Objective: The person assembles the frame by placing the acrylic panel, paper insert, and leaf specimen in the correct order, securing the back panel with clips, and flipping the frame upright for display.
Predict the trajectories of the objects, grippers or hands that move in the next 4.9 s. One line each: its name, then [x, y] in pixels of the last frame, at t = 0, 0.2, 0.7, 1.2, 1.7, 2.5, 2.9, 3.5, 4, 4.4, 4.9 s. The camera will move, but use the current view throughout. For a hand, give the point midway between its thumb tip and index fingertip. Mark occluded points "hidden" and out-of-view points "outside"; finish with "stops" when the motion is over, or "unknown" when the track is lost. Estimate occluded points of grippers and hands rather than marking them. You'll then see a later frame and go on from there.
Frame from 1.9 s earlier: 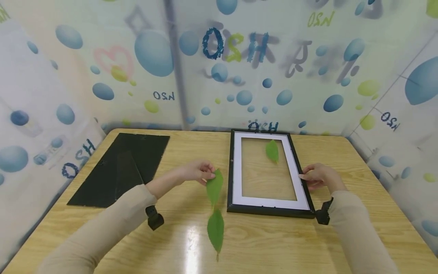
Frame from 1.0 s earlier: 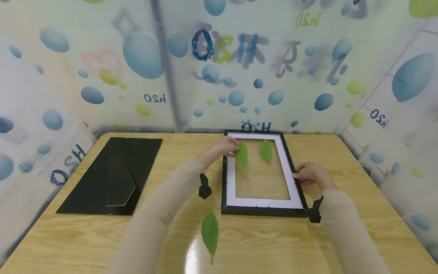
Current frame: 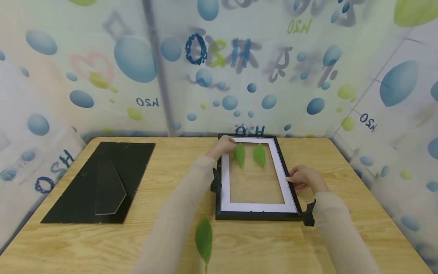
darker green leaf: [204, 240] [204, 240] [204, 240] [204, 240] [204, 240] [206, 238] [203, 231] [201, 228] [199, 212] [209, 195] [235, 183]
left hand: [232, 146] [230, 145] [216, 150] [199, 180] [199, 204] [199, 227] [198, 223] [198, 216] [196, 199] [205, 184] [231, 172]

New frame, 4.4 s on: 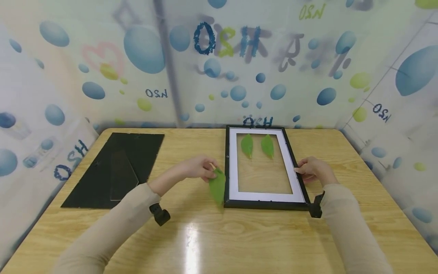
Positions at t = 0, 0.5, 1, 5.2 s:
darker green leaf: [217, 186] [243, 174] [261, 170] [235, 174]
left hand: [214, 174] [239, 163] [257, 160] unknown

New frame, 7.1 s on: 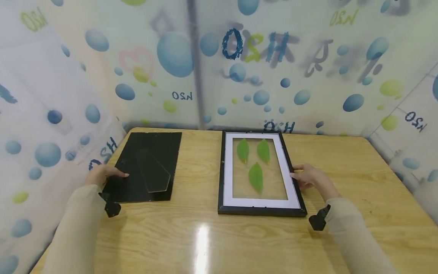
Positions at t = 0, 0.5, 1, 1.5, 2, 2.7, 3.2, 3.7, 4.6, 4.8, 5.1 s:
black back panel with stand: [145, 165] [145, 165] [145, 165] [157, 164] [177, 159] [223, 161] [245, 164] [255, 164] stops

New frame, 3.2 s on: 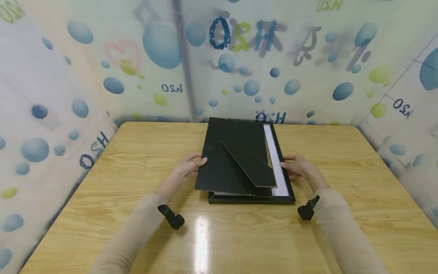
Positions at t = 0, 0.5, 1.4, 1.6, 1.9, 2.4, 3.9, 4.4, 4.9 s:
black back panel with stand: [235, 156] [245, 155] [249, 156] [249, 156] [248, 157] [247, 157] [245, 161] stops
left hand: [203, 157] [214, 156] [217, 159] [215, 158] [215, 157] [216, 159] [212, 153] [209, 152] [212, 155]
right hand: [279, 162] [278, 161] [279, 160] [279, 160] [278, 160] [279, 160] [263, 134] [252, 131] [252, 132]

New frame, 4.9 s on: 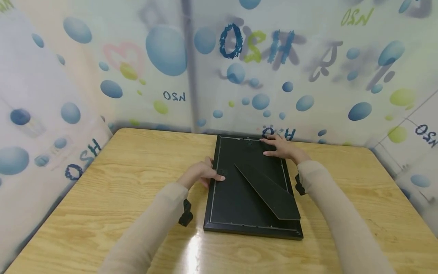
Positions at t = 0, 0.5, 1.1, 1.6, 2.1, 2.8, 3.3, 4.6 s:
left hand: [214, 170] [215, 169] [215, 169] [215, 168] [214, 171] [229, 200] [233, 201] [236, 203]
right hand: [260, 146] [259, 146] [278, 153] [280, 161] [283, 166] stops

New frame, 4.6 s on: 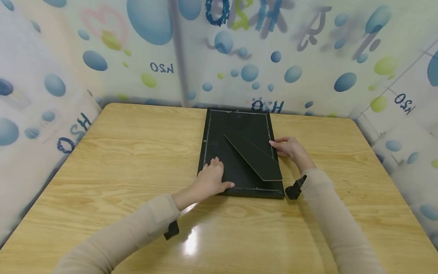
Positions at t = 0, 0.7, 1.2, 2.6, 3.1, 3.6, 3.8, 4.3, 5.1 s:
black back panel with stand: [240, 149] [240, 150] [240, 150] [240, 150] [240, 150] [238, 149] [238, 146] [235, 133] [232, 108]
black picture frame with white mat: [240, 151] [240, 151] [240, 151] [240, 151] [240, 151] [238, 151] [238, 148] [235, 134] [232, 108]
left hand: [224, 174] [206, 145] [203, 146] [203, 148] [203, 150] [201, 149] [200, 147] [192, 134] [187, 111]
right hand: [269, 141] [270, 142] [270, 142] [272, 155] [269, 155] [270, 151] [271, 149] [269, 139] [267, 118]

